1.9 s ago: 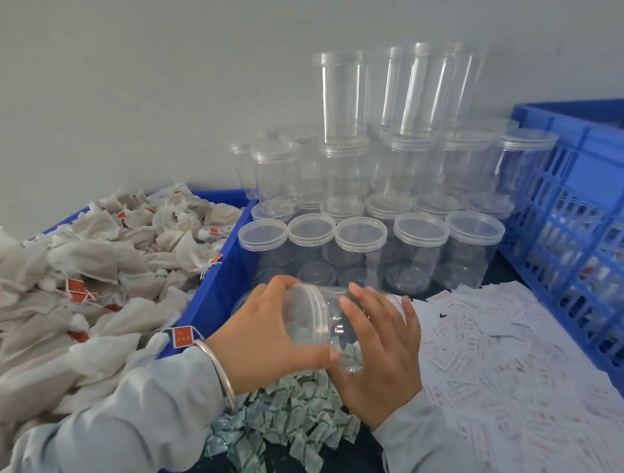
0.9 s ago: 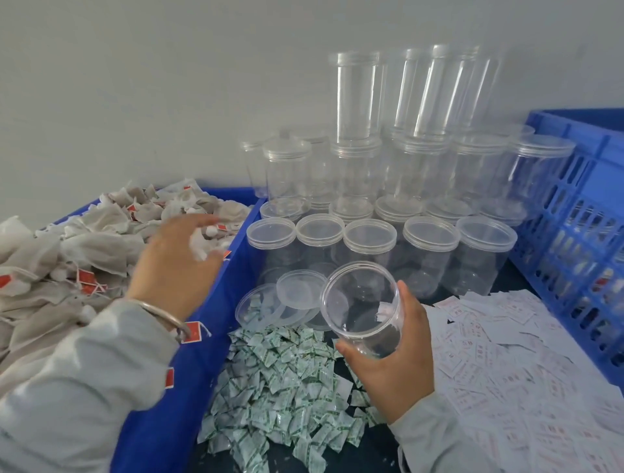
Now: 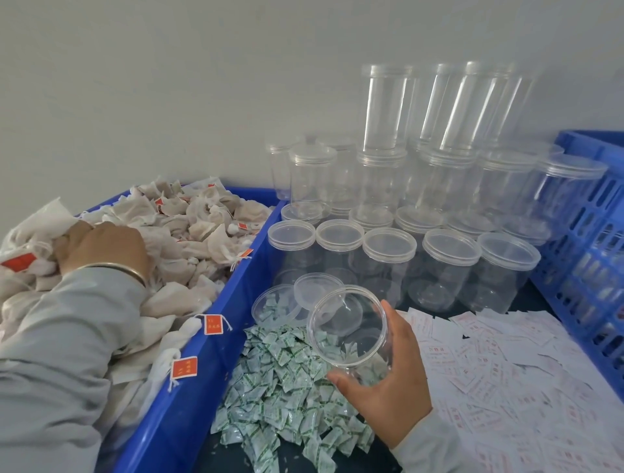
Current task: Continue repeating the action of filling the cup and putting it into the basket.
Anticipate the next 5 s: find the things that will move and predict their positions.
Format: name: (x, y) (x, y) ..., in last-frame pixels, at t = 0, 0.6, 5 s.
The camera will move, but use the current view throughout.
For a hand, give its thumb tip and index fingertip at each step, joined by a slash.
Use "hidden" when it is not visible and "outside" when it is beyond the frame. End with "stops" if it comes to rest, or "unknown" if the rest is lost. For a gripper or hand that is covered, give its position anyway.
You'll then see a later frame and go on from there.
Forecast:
cloth tea bag with red tag: (83, 234) (241, 235) (344, 359)
left hand: (131, 257)/(120, 247) (240, 220)/(243, 229) unknown
right hand: (323, 383)/(369, 306) (313, 391)/(360, 305) (316, 387)/(361, 305)

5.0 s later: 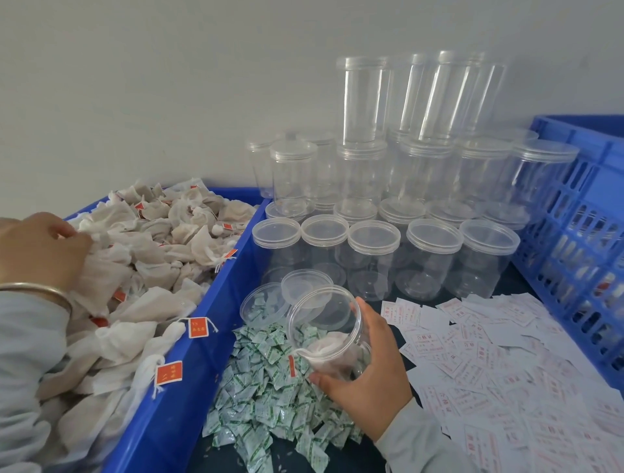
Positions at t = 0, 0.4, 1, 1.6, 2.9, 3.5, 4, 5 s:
clear plastic jar: (331, 334) (331, 334) (329, 334) (333, 336) (326, 341) stops
cloth tea bag with red tag: hidden hidden (122, 224) (333, 325) (330, 355) hidden hidden hidden
cloth tea bag with red tag: hidden hidden hidden hidden (186, 256) (319, 323) (338, 350) (336, 351)
right hand: (305, 382)/(346, 298) (305, 381)/(347, 299) (303, 382)/(347, 298) (302, 383)/(339, 298) (299, 403)/(331, 313) (282, 407)/(322, 309) (297, 403)/(330, 312) (294, 404)/(331, 311)

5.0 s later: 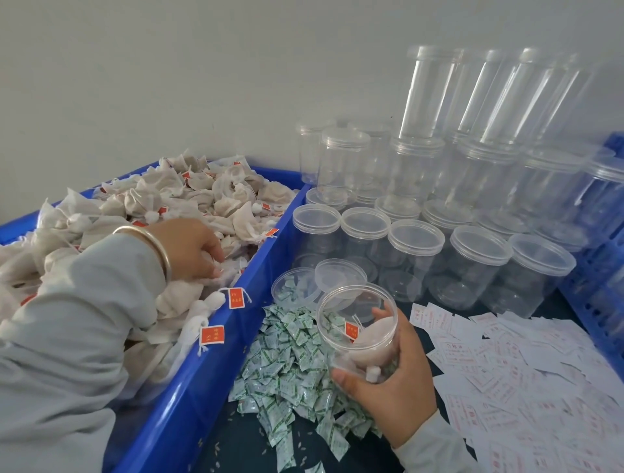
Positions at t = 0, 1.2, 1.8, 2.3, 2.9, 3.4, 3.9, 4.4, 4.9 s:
clear plastic jar: (359, 334) (360, 318) (340, 299) (336, 301) (350, 335) (347, 323) (350, 322) (352, 330) (346, 336)
cloth tea bag with red tag: (222, 268) (357, 299) (336, 277) (332, 278) (348, 319) (348, 304) (349, 301) (352, 310) (344, 306)
small green desiccant packet: hidden hidden hidden (378, 358) (372, 326) hidden hidden hidden hidden
white paper label with red print: hidden hidden hidden hidden hidden hidden (456, 345) (433, 320) (358, 326)
left hand: (220, 266)/(223, 253) (386, 351)/(361, 254) (367, 310)/(335, 245) (362, 311)/(320, 230) (373, 372)/(363, 280) (376, 353)/(360, 269) (376, 353)/(363, 277) (381, 364)/(371, 277) (372, 370)/(363, 284)
right hand: (326, 387)/(370, 303) (323, 389)/(360, 294) (351, 357)/(349, 348) (359, 357)/(358, 361) (394, 332)/(379, 323) (438, 311)/(429, 304) (450, 352)/(441, 357) (464, 332)/(450, 314) (379, 316)/(358, 314)

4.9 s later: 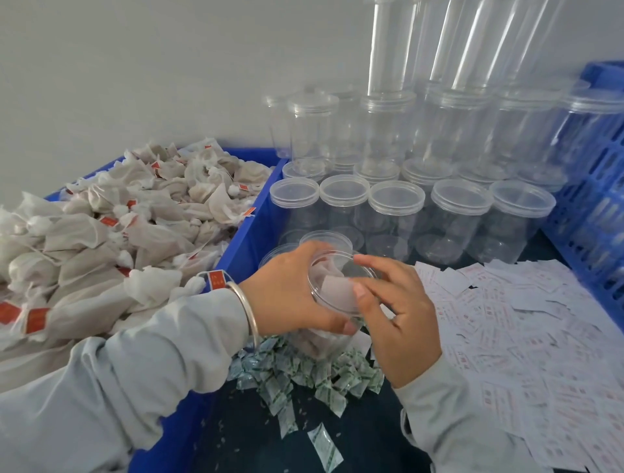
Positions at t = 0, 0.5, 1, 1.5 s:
clear plastic jar: (331, 302) (332, 300) (333, 297) (338, 290)
left hand: (359, 331)/(345, 249) (357, 324)/(345, 246) (361, 325)/(347, 242) (362, 313)/(351, 234)
right hand: (360, 278)/(341, 279) (352, 300)/(340, 286) (365, 313)/(346, 295) (346, 323)/(345, 291)

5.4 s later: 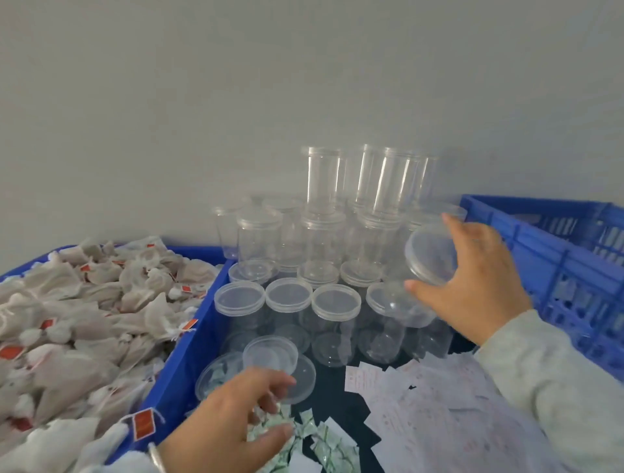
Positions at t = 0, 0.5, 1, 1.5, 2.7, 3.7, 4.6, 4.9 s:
clear plastic jar: hidden (298, 401) (317, 399) (371, 353) (309, 405) (269, 449) (274, 442) (271, 436)
clear plastic lid: hidden (272, 390) (281, 379) (256, 397) hidden (324, 388) stops
cloth tea bag with red tag: hidden hidden hidden hidden hidden hidden (174, 304) (226, 335)

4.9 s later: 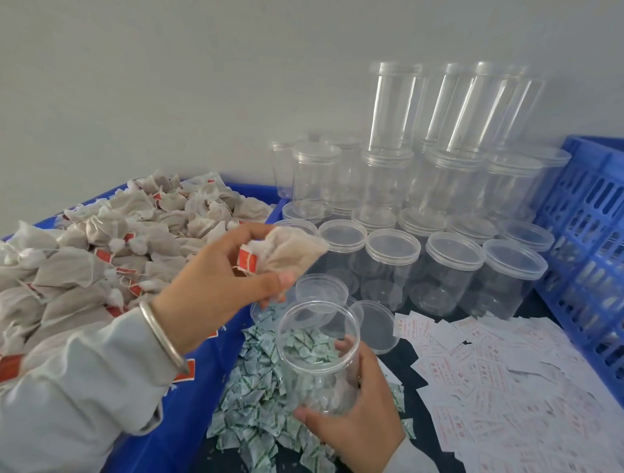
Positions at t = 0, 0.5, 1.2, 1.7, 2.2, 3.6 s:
clear plastic jar: (320, 358) (324, 358) (318, 360) (295, 351) (289, 362) (299, 359)
cloth tea bag with red tag: (285, 252) (329, 384) (324, 388) (298, 380) (295, 388) (306, 388)
left hand: (292, 285)/(289, 241) (303, 306)/(309, 288) (219, 268)/(213, 241) (197, 285)/(188, 284) (203, 290)/(182, 291) (217, 287)/(217, 271)
right hand: (282, 432)/(327, 338) (287, 427)/(332, 322) (280, 440)/(326, 326) (253, 438)/(303, 320) (254, 441)/(300, 325) (262, 434)/(307, 335)

